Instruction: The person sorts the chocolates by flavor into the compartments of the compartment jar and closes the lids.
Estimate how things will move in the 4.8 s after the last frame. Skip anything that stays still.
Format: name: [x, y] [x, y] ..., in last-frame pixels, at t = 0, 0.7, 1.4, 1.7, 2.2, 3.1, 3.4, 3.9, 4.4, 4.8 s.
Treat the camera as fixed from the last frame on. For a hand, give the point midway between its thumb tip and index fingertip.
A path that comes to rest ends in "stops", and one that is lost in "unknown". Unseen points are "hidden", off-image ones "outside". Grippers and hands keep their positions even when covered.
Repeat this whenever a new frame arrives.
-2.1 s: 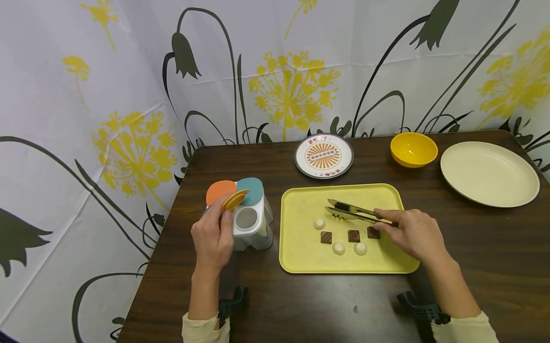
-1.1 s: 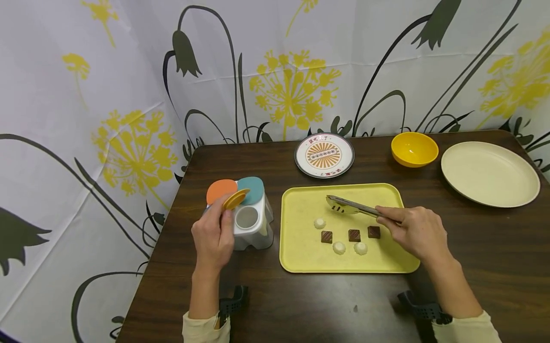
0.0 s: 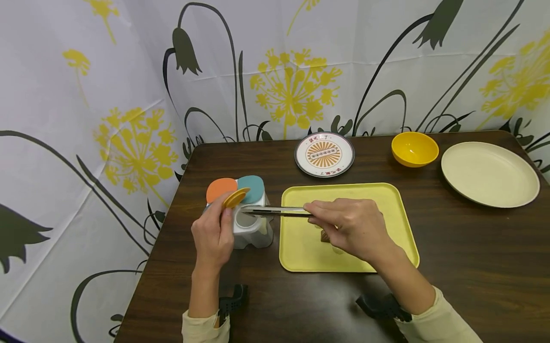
metal tongs: [297, 212] [284, 212] [284, 214] [288, 215] [314, 217] [394, 221] [427, 222] [461, 233] [463, 235] [461, 240]
right hand: [297, 215] [280, 215] [280, 215] [283, 216] [307, 219] [383, 223] [413, 222] [450, 229] [449, 231] [445, 232]

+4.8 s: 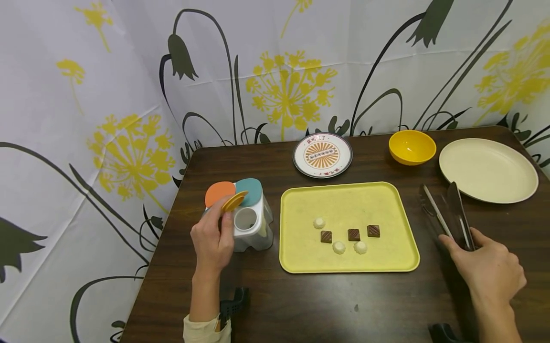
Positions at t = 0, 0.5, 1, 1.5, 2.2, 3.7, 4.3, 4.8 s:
left hand: [222, 204] [221, 204] [222, 204] [222, 204] [222, 204] [228, 206] [232, 208] [233, 209]
right hand: [445, 230] [442, 230] [449, 225] [415, 210] [298, 218] [240, 222] [240, 226] [239, 226]

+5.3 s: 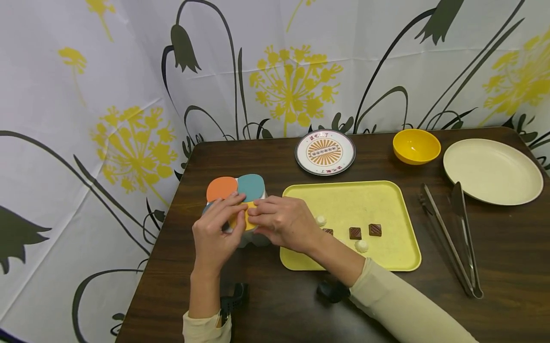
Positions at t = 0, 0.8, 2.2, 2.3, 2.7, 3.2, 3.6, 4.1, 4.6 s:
left hand: [235, 208] [237, 210] [244, 214] [244, 214] [242, 215] [230, 215] [226, 210] [242, 215] [246, 219]
right hand: [240, 223] [241, 224] [247, 199] [246, 198] [248, 199] [245, 205] [245, 220] [250, 225] [250, 224]

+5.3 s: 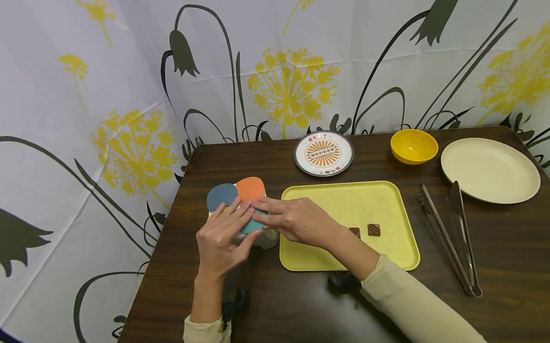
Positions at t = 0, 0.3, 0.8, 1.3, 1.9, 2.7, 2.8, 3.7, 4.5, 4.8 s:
metal tongs: [457, 238] [457, 238] [457, 238] [457, 238] [457, 238] [457, 238] [457, 238] [457, 233] [444, 229] [424, 238]
left hand: [247, 218] [247, 217] [245, 213] [236, 208] stops
right hand: [251, 220] [251, 219] [248, 218] [250, 210] [264, 213] [406, 204] [426, 208] [439, 230] [423, 228] [407, 240]

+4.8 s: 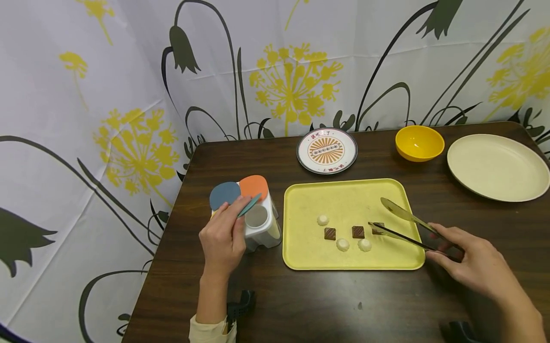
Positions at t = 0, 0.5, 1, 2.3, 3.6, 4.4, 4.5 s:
metal tongs: [430, 238] [424, 242] [423, 239] [379, 220] [296, 216] [310, 215] [320, 211]
square brown chocolate: [378, 229] [378, 229] [380, 224] [332, 209] [256, 217] hidden hidden
right hand: [412, 240] [406, 241] [406, 238] [369, 224] [291, 218] [302, 216] [310, 213]

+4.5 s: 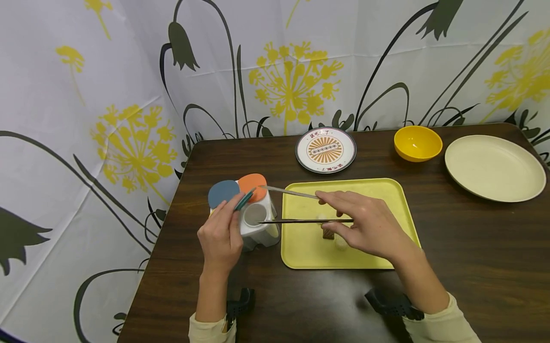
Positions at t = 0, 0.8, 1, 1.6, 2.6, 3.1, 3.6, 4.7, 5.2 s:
metal tongs: [321, 210] [391, 222] [398, 227] [403, 234] [399, 232] [388, 222] [342, 216] [297, 219] [297, 220]
square brown chocolate: [357, 231] [357, 231] [357, 231] [357, 231] [358, 223] [345, 211] [298, 213] [256, 220] hidden
right hand: [309, 212] [374, 222] [378, 227] [383, 234] [382, 231] [376, 224] [333, 219] [290, 221] [290, 222]

